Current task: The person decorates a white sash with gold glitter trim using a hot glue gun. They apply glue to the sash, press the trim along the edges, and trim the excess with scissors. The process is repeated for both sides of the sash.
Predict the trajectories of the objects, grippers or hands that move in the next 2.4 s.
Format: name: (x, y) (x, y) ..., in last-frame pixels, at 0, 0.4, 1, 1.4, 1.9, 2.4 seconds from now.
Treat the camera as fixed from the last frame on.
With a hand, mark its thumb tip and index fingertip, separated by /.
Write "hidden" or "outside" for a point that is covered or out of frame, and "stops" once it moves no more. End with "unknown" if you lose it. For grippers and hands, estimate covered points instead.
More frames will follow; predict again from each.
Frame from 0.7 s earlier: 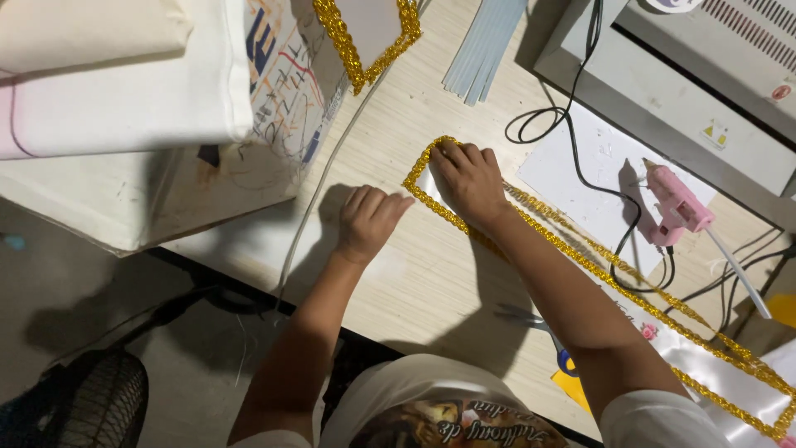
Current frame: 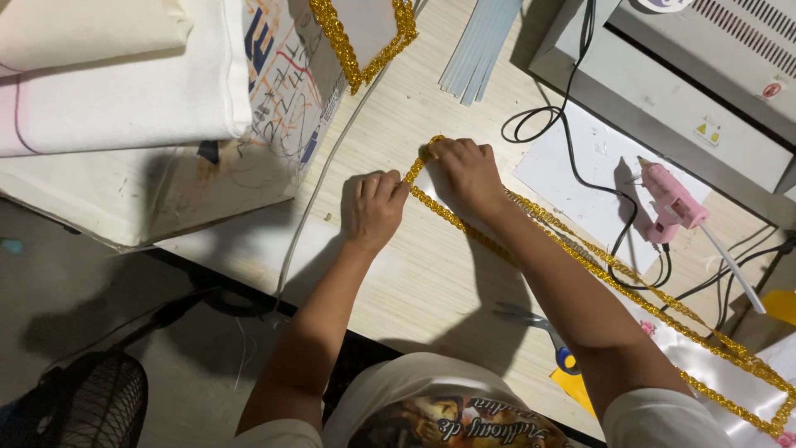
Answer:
right hand: (435, 170)/(431, 148) (421, 199)/(416, 174) (444, 163)/(433, 152) (458, 140)/(448, 127) (440, 178)/(435, 159) (431, 190)/(418, 167)

